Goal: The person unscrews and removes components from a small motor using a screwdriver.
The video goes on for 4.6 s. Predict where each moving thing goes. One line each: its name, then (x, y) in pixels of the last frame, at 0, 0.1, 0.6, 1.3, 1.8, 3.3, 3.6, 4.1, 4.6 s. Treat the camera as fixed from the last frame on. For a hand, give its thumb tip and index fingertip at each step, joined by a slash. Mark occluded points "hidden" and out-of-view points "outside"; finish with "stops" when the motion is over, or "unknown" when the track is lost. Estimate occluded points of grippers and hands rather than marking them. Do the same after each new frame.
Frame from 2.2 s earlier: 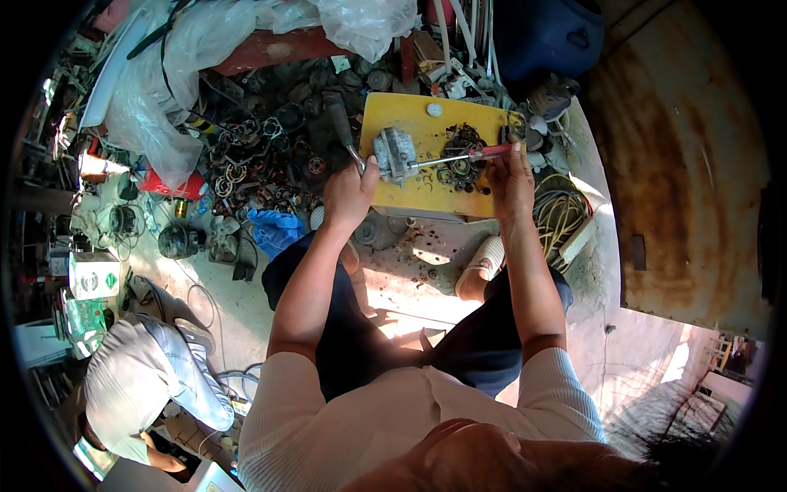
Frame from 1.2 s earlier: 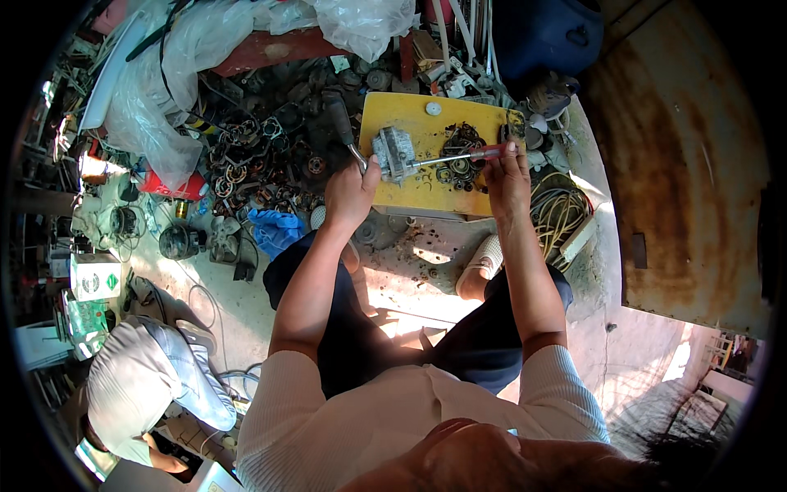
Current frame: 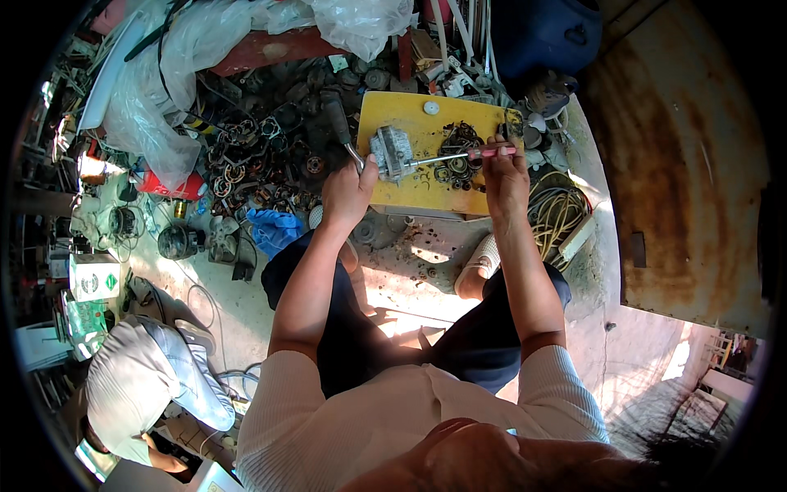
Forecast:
red-handled nut driver: (465, 155) (464, 154) (464, 151) (466, 153) (467, 150) (466, 152) (467, 153) (478, 153) (445, 215)
right hand: (506, 145)/(510, 135) (504, 144)/(508, 134) (501, 146)/(510, 133) (514, 144)/(515, 131) (511, 141)/(510, 129) (509, 143)/(508, 133) (507, 145)/(511, 134) (518, 144)/(516, 137) (427, 152)/(430, 176)

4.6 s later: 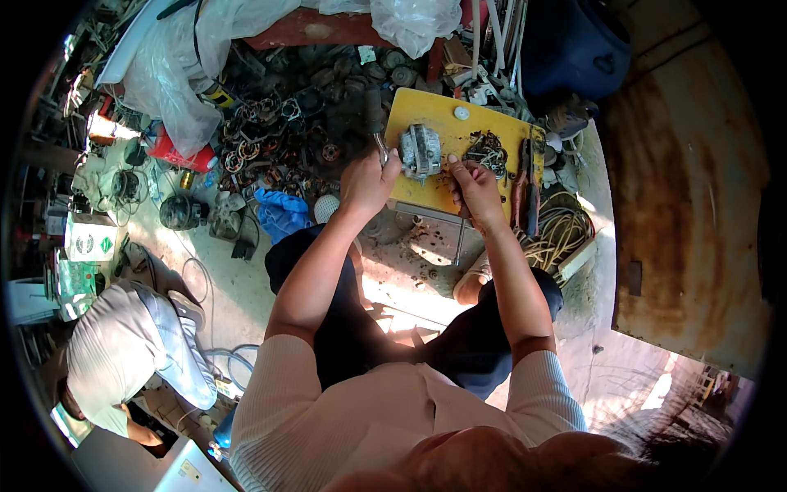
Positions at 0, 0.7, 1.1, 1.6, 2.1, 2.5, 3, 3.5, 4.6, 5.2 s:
red-handled nut driver: (462, 219) (457, 216) (458, 214) (461, 217) (509, 216) (542, 219) (567, 189) (527, 179) (535, 163) (533, 164)
black-handled screwdriver: (378, 137) (401, 153) (403, 153) (402, 147) (458, 177) (512, 169) (516, 174) (516, 240) (527, 161) (517, 159)
left hand: (397, 153)/(388, 159) (409, 175)/(401, 164) (406, 172)/(398, 160) (419, 168)/(411, 160) (444, 189)/(433, 174) (492, 183)/(483, 166) (488, 180)/(483, 176) (467, 219)/(481, 217) (385, 130)/(383, 115) (370, 130)/(363, 116)
right hand: (453, 156)/(452, 179) (437, 156)/(437, 179) (438, 155)/(438, 177) (452, 157)/(448, 172) (502, 154)/(497, 173) (567, 159)/(549, 159) (602, 176)/(575, 164) (509, 214)/(498, 196) (510, 178)/(521, 155) (515, 181)/(527, 166)

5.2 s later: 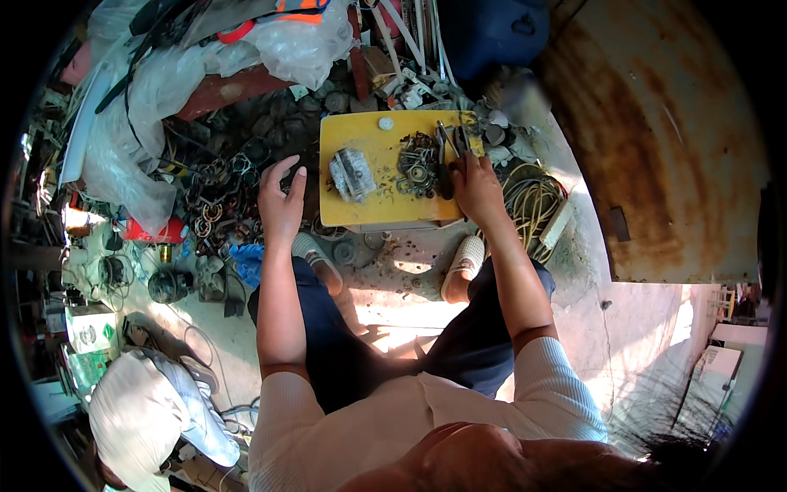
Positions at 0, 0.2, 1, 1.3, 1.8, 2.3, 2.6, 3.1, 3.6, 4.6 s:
motor end cover with rotor: (341, 177) (341, 177) (341, 177) (341, 175) (340, 176) (340, 171) (352, 172) (357, 176) (363, 176) (363, 179)
motor stator with copper windings: (350, 175) (350, 175) (350, 175) (352, 172) (351, 172) (351, 166) (363, 167) (370, 171) (378, 171) (382, 175)
silver motor end cover: (362, 172) (362, 172) (362, 172) (363, 169) (362, 169) (364, 157) (378, 162) (387, 171) (394, 173) (398, 176)
left hand: (302, 168)/(294, 156) (302, 171)/(294, 160) (337, 189)/(319, 166) (357, 204)/(329, 156) (355, 204)/(333, 153) (365, 199)/(334, 139) (372, 205)/(342, 140) (376, 206)/(362, 151) (380, 205)/(369, 152) (378, 207)/(370, 158)
right hand: (459, 171)/(467, 153) (457, 167)/(465, 153) (389, 193)/(379, 147) (378, 199)/(361, 142) (378, 197)/(357, 142) (373, 180)/(366, 146) (370, 190)/(369, 145) (380, 208)/(381, 147) (385, 208)/(391, 150) (389, 213)/(391, 157)

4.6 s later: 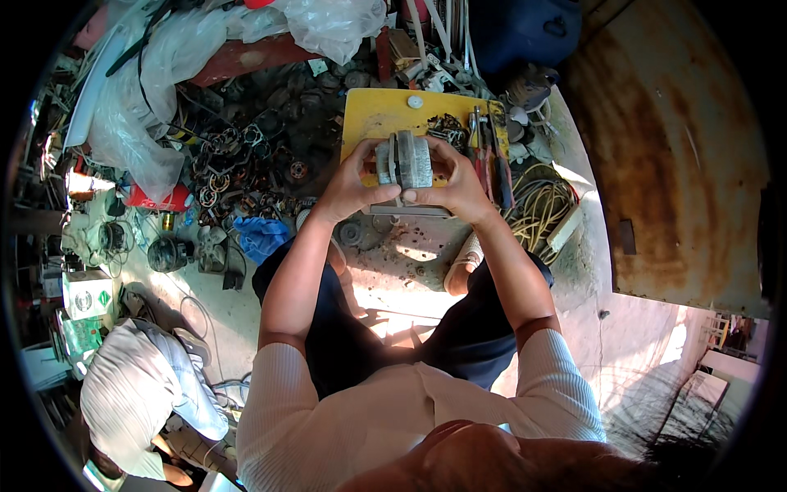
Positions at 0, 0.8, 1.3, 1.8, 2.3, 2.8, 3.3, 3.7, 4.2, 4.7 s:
motor end cover with rotor: (385, 162) (385, 174) (384, 181) (386, 190) (333, 164) (368, 138) (390, 121) (378, 128) stops
motor stator with copper windings: (405, 160) (406, 171) (406, 179) (411, 189) (469, 161) (482, 132) (485, 125) (469, 131) (438, 148) (401, 173)
silver motor end cover: (422, 162) (421, 174) (420, 184) (424, 191) (489, 163) (488, 156) (489, 149) (477, 155) (456, 153) (416, 173)
left hand: (396, 192)/(391, 141) (398, 205)/(391, 145) (399, 217)/(391, 152) (398, 226)/(392, 160) (331, 184)/(340, 134) (389, 156)/(354, 117) (401, 147)/(374, 97) (387, 148)/(365, 98) (417, 173)/(393, 128) (407, 215)/(390, 149)
right hand: (408, 199)/(414, 142) (408, 209)/(415, 145) (404, 216)/(420, 152) (405, 228)/(415, 165) (461, 188)/(470, 142) (517, 133)/(482, 122) (526, 125)/(470, 119) (515, 126)/(453, 122) (461, 141)/(440, 130) (404, 207)/(408, 148)

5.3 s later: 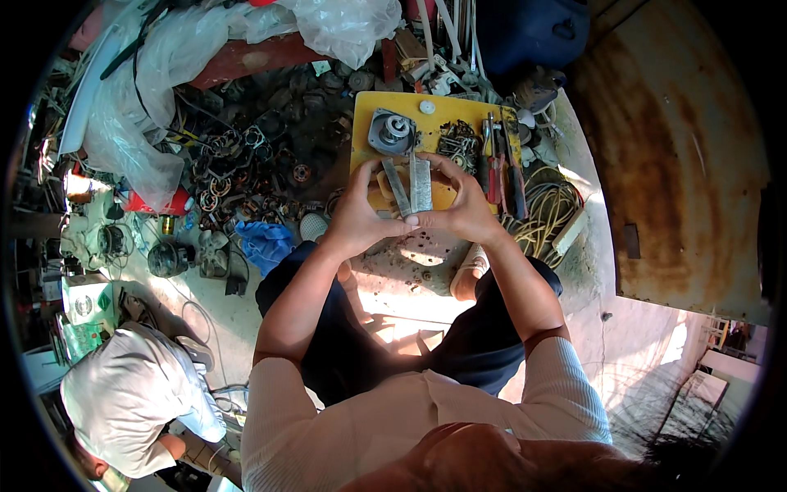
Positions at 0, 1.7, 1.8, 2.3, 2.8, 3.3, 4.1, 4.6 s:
motor stator with copper windings: (395, 187) (327, 155) (327, 155) (312, 139) (280, 242) (258, 230) hidden hidden
silver motor end cover: (421, 184) (425, 176) (421, 181) (392, 187) (402, 191) (389, 196) (383, 181) (394, 146)
left hand: (411, 227)/(384, 161) (292, 181)/(329, 127) (288, 179)/(332, 126) (265, 149)/(321, 121) (250, 243)/(272, 238) (243, 231)/(263, 235) (275, 151)/(288, 141) (381, 145)/(396, 118)
right hand: (413, 223)/(418, 155) (457, 157)/(433, 162) (447, 164)/(429, 171) (412, 176)/(408, 185) (413, 178)/(414, 189) (406, 181)/(407, 193) (412, 175)/(403, 178) (432, 147)/(414, 154)

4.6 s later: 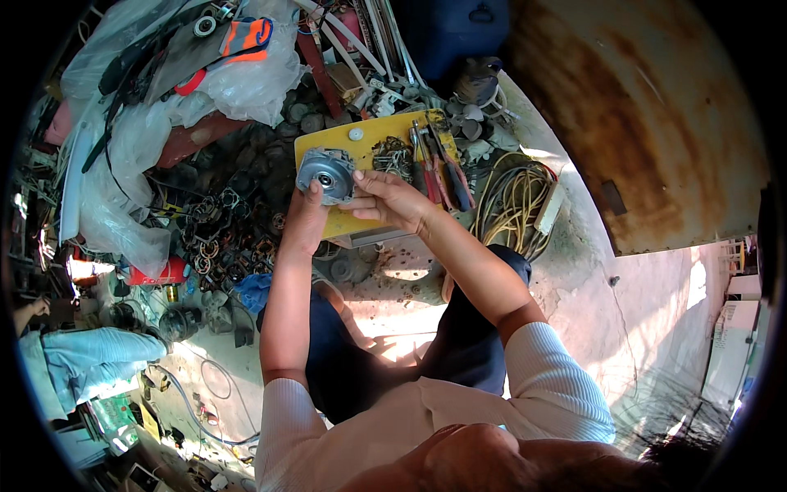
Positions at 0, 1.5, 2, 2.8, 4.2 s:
black-handled screwdriver: (417, 164) (353, 211) (348, 222) (352, 220) (346, 226)
silver motor end cover: (326, 178) (277, 193) (276, 195) (278, 198) (280, 190)
left hand: (306, 181)/(325, 153) (231, 184)/(280, 160) (237, 183)/(278, 158) (243, 188)/(283, 160) (256, 180)/(284, 156)
right hand: (360, 169)/(349, 179) (370, 227)/(354, 202) (368, 234)/(347, 215) (374, 229)/(351, 215) (360, 241)/(346, 222)

